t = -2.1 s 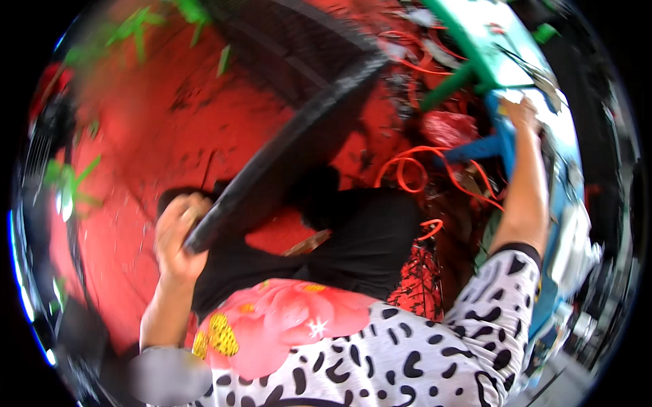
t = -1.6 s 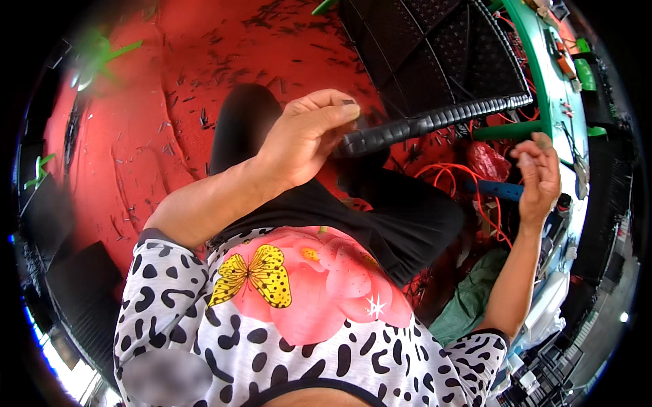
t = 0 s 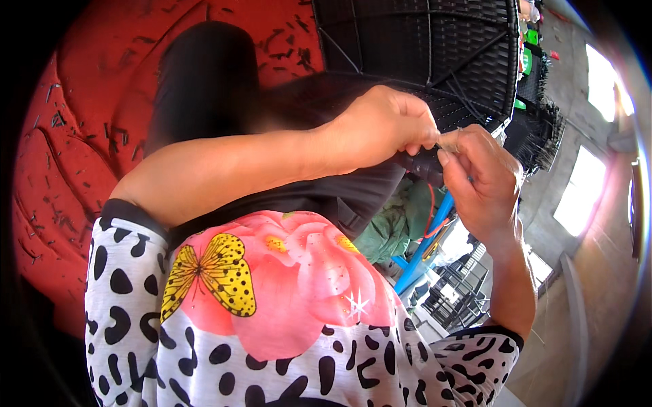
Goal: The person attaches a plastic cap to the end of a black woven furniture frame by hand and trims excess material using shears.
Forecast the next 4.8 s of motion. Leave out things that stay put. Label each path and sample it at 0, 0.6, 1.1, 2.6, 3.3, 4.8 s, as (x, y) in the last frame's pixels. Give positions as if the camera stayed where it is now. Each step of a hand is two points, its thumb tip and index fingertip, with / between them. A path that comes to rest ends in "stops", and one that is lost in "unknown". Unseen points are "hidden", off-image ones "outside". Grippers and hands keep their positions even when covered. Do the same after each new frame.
black woven furniture frame: (418, 81) (413, 87) (422, 99) (419, 98) stops
left hand: (431, 135)/(427, 142) (418, 188)/(433, 163) (424, 197)/(437, 174) (427, 197)/(433, 171) unknown
right hand: (451, 155)/(448, 145) (461, 170)/(455, 165) (465, 180)/(468, 179) (456, 208)/(459, 179) (465, 199)/(457, 177) (447, 195)/(460, 179)

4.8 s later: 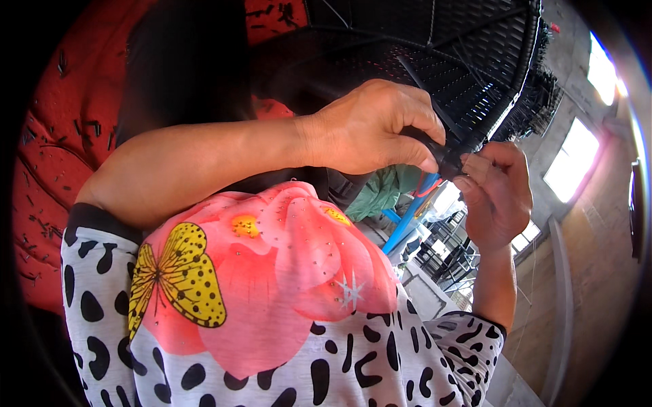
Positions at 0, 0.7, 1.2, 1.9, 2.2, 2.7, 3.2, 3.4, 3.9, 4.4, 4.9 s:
black woven furniture frame: (423, 56) (426, 53) (433, 54) outside outside outside outside outside outside stops
left hand: (426, 167)/(437, 140) (408, 137)/(431, 130) (398, 126)/(416, 125) (393, 117)/(396, 114) (391, 107)/(393, 106) (387, 100)/(385, 105) (388, 98)/(391, 99) (389, 97)/(389, 100) (383, 96)/(381, 99) (383, 90)/(388, 92) (388, 97)/(382, 99)
right hand: (450, 172)/(466, 157) (450, 164)/(461, 150) (451, 161)/(460, 149) (421, 147)/(437, 142) (416, 143)/(436, 144) (413, 144)/(431, 136) (415, 151)/(432, 133) (412, 165)/(430, 127) (403, 162)/(420, 124) (412, 159)/(427, 126) (416, 134)/(423, 126)

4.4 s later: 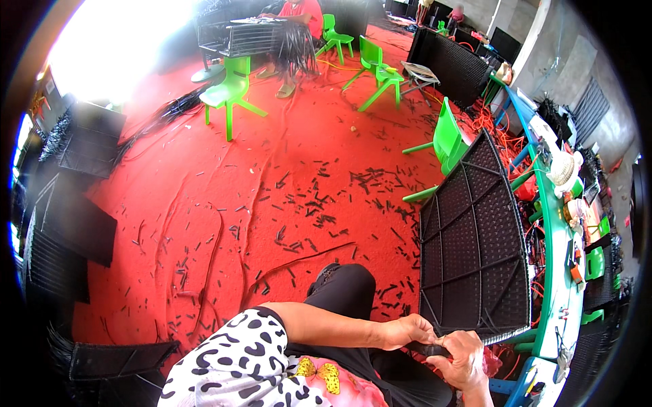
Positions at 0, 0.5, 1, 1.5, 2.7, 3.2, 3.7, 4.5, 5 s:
black woven furniture frame: (474, 265) (473, 264) (474, 263) (474, 261) (478, 268) (479, 270) (479, 269) (477, 267) (483, 303)
left hand: (431, 338)/(435, 342) (431, 341)/(429, 343) (431, 339)/(430, 341) (428, 340)/(427, 343) (430, 333)/(428, 335) (432, 331)/(433, 334) (430, 329)/(427, 334) (430, 332)/(431, 334) (431, 327)/(431, 329)

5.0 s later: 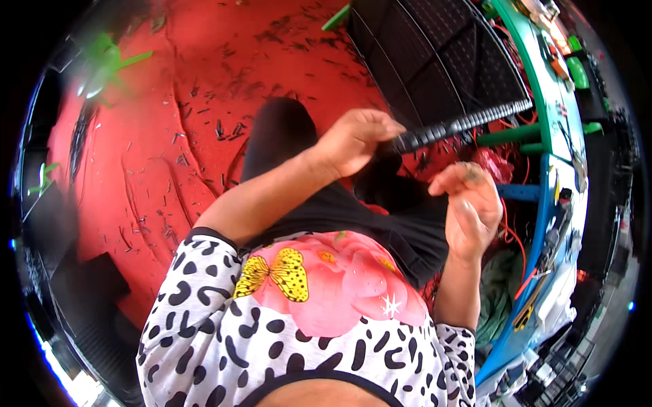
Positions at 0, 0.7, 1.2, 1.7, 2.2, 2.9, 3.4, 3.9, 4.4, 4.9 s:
black woven furniture frame: (443, 76) (433, 90) (427, 89) (423, 90) (424, 120) (431, 141) (428, 140) (438, 105) (438, 114) (437, 132)
left hand: (391, 127)/(394, 131) (385, 126)/(393, 136) (388, 127)/(392, 135) (386, 127)/(389, 132) (385, 116)/(403, 123) (388, 111)/(386, 117) (389, 108)/(394, 113) (389, 124)/(397, 124) (417, 155)/(414, 160) (423, 186)/(421, 185)
right hand: (455, 199)/(460, 165) (398, 157)/(409, 128) (406, 150)/(409, 130) (396, 141)/(405, 129) (439, 134)/(456, 109) (396, 170)/(402, 159) (379, 179)/(384, 171) (404, 138)/(420, 114) (416, 178)/(432, 149) (428, 213)/(444, 170)

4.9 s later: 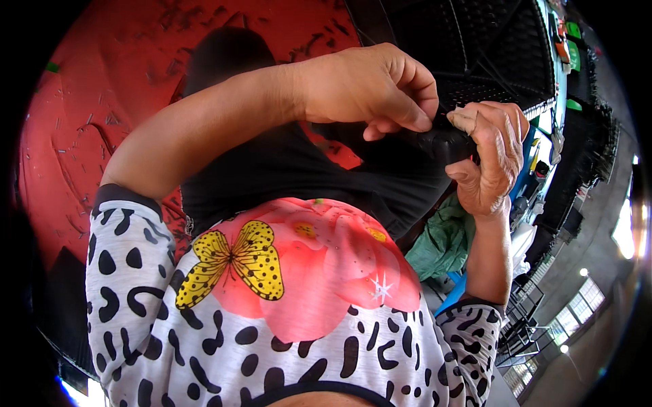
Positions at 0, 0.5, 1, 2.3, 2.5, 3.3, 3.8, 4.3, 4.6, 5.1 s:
black woven furniture frame: (458, 66) (453, 77) (444, 70) (449, 87) (443, 77) (439, 61) (442, 67) (441, 57) stops
left hand: (427, 126)/(422, 124) (435, 150)/(425, 141) (433, 149)/(441, 120) (447, 175)/(457, 151) (450, 167)/(457, 142) (441, 150)/(445, 142) (420, 154)/(438, 148) (435, 145)/(442, 144) stops
right hand: (434, 165)/(455, 112) (437, 202)/(461, 143) (445, 215)/(462, 156) (458, 203)/(466, 169) (447, 222)/(469, 178) (448, 206)/(464, 165) (451, 209)/(467, 168) (475, 166)/(475, 138) (468, 137)/(462, 99) (455, 140)/(452, 104)

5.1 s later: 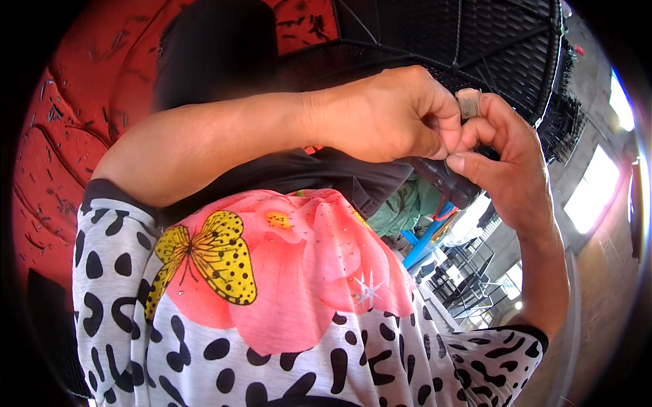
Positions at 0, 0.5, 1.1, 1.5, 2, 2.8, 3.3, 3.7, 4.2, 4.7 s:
black woven furniture frame: (453, 61) (445, 9) outside outside outside (515, 10) (502, 145) (492, 160) (471, 165) (472, 163)
left hand: (435, 150)/(442, 149) (428, 170)/(436, 138) (419, 148)/(429, 118) (418, 135)/(432, 112) (433, 88)/(427, 94) (464, 140)/(459, 145) (477, 187)/(471, 191) (469, 207)/(462, 208) (462, 212)/(458, 214) (463, 209)/(464, 203)
right hand: (452, 151)/(455, 111) (452, 126)/(453, 93) (434, 101)/(424, 76) (430, 95)/(422, 70) (430, 99)/(429, 73) (475, 140)/(475, 117) (463, 210)/(492, 189) (462, 220)/(474, 213) (462, 213)/(472, 194) (471, 212)/(477, 197)

